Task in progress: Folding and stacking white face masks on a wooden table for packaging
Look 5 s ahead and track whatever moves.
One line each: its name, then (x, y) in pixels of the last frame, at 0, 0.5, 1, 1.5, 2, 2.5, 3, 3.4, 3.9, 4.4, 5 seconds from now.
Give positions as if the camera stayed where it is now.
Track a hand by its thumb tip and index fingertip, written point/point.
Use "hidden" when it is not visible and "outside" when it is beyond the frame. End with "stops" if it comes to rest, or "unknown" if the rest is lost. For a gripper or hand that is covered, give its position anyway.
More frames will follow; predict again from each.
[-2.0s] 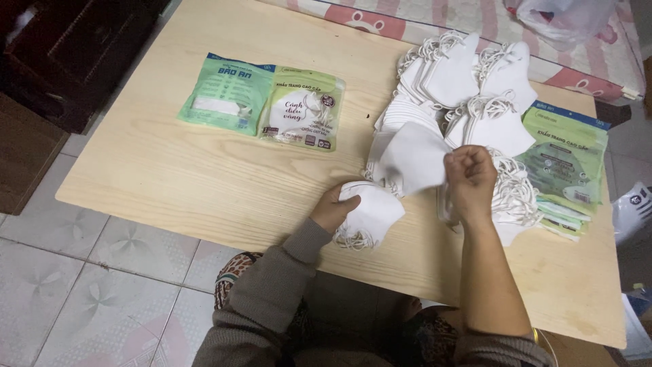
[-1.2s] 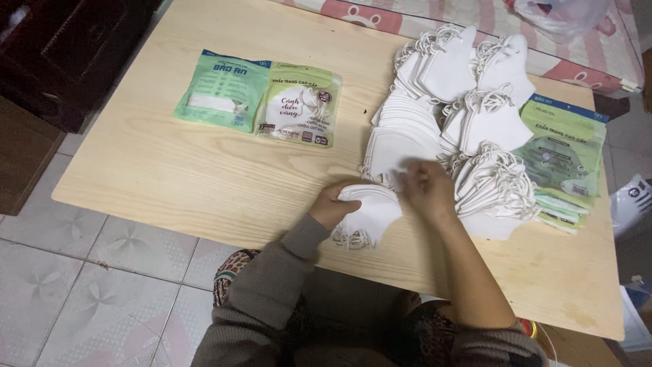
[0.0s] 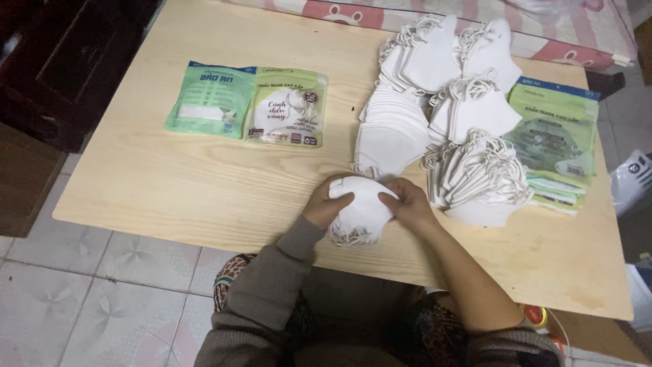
stack of white face masks: (361, 208) (368, 215) (373, 201) (375, 200) (373, 213) (376, 221) (368, 215) (352, 221) (359, 220) stops
left hand: (356, 190)/(350, 172) (348, 176)/(354, 168) (341, 174)/(360, 162) (349, 188)/(356, 169) (371, 187)/(377, 183) (374, 205)/(380, 183) (348, 185)/(342, 166) (334, 177)/(351, 191) (340, 180)/(358, 191) stops
right hand: (381, 195)/(384, 190) (389, 210)/(378, 196) (369, 215)/(377, 194) (372, 217)/(379, 193) (388, 212)/(381, 199) (382, 221)/(385, 190) (363, 223)/(372, 206) (368, 226)/(366, 211) (379, 213)/(379, 183) (367, 230)/(364, 213) (372, 224)/(365, 214)

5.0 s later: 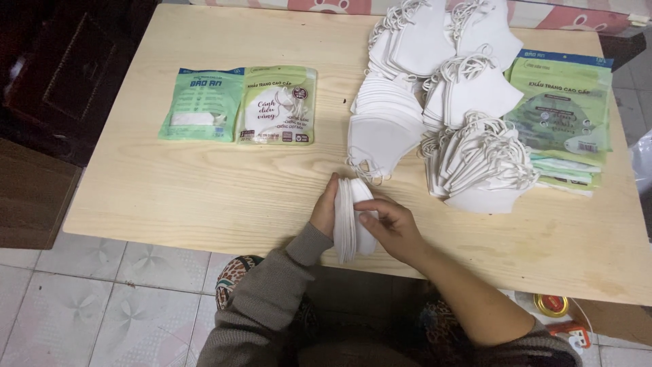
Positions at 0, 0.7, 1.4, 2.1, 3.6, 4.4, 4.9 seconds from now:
left hand: (335, 177)/(352, 181) (335, 174)/(353, 179) (337, 173)/(355, 183) (337, 174)/(357, 183) (343, 176)/(359, 181) (344, 173)/(362, 183) (350, 179)/(353, 179)
right hand: (363, 219)/(355, 209) (363, 218)/(357, 201) (356, 220)/(353, 201) (354, 222)/(353, 199) (362, 213)/(363, 199) (360, 219)/(361, 197) (363, 219)/(363, 185)

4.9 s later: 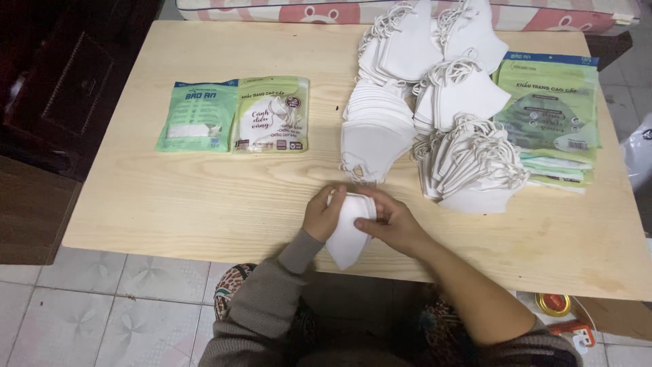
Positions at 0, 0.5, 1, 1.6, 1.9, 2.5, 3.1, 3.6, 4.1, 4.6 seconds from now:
stack of white face masks: (349, 226) (362, 192) (369, 200) (301, 159) (286, 153) (209, 155) (327, 187) (417, 207) (374, 218) (376, 212)
yellow-green mask pouch: (548, 105) (548, 105) (548, 105) (545, 111) (543, 117) (480, 200) (336, 237) (322, 215) (318, 212) (314, 206)
left hand: (342, 185)/(346, 185) (361, 209)/(359, 194) (361, 211)/(358, 188) (313, 180)/(311, 173) (302, 174)/(298, 167) (234, 168)/(229, 164) (324, 199)/(326, 192) (365, 233)/(352, 212) (359, 225)/(358, 208) (343, 209)/(342, 195)
right hand: (356, 225)/(356, 191) (381, 208)/(387, 185) (378, 206)/(378, 173) (541, 156)/(535, 137) (557, 164)/(549, 149) (457, 183)/(430, 142) (353, 199)/(336, 174) (423, 202)/(423, 182) (375, 224)/(376, 203) (382, 227)/(382, 210)

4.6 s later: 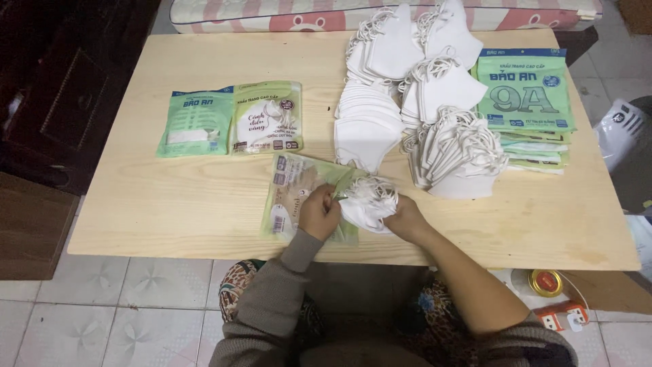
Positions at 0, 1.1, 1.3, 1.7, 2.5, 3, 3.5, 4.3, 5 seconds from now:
stack of white face masks: (368, 204) (371, 207) (370, 203) (338, 207) (366, 255) (371, 231) (384, 214) (261, 160) (187, 126)
yellow-green mask pouch: (309, 199) (315, 205) (317, 202) (342, 209) (373, 244) (373, 218) (388, 202) (262, 160) (190, 121)
left hand: (336, 203)/(335, 189) (348, 204)/(344, 180) (347, 200)/(344, 190) (374, 227)/(380, 203) (355, 207)/(359, 206) (338, 191)/(342, 187) (342, 195)/(338, 177) (254, 201)/(254, 184) (195, 154)/(207, 124)
right hand: (375, 218)/(373, 202) (364, 210)/(368, 196) (368, 208)/(370, 199) (354, 223)/(350, 216) (378, 227)/(377, 219) (390, 203)/(390, 191) (418, 182)/(419, 175) (411, 181)/(407, 172) (393, 202)/(387, 191)

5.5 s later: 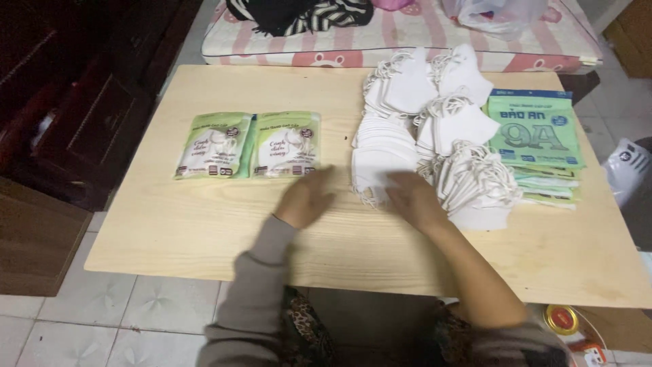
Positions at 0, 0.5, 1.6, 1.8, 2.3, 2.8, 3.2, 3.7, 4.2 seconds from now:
stack of white face masks: hidden hidden (355, 214) (351, 212) (368, 214) (367, 216) (367, 223) (361, 219) (368, 220)
left hand: (329, 195)/(331, 170) (353, 197)/(350, 183) (338, 196)/(341, 192) (329, 194)/(337, 191) (338, 194)/(349, 192) (344, 195)/(354, 193) (348, 198)/(356, 196) (340, 199)/(349, 197) (347, 196)/(353, 194)
right hand: (390, 191)/(389, 174) (394, 171)/(397, 166) (397, 172)/(401, 166) (404, 165)/(406, 160) (391, 199)/(393, 195) (387, 201)/(388, 197) (393, 175)/(403, 156) (415, 166)/(420, 161) (383, 206)/(384, 202)

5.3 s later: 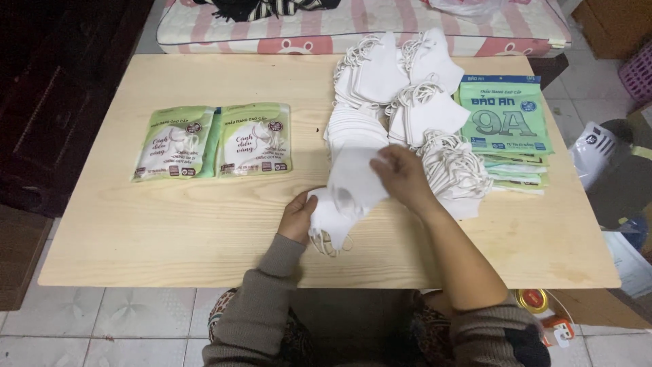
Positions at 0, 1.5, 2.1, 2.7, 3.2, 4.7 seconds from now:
left hand: (315, 196)/(320, 188) (322, 196)/(325, 190) (322, 190)/(326, 190) (328, 198)/(330, 190) (320, 196)/(323, 189) (329, 203)/(320, 174)
right hand: (369, 164)/(377, 155) (364, 158)/(366, 150) (343, 202)/(345, 197) (368, 164)/(371, 139) (384, 158)/(387, 152) (368, 179)/(378, 147)

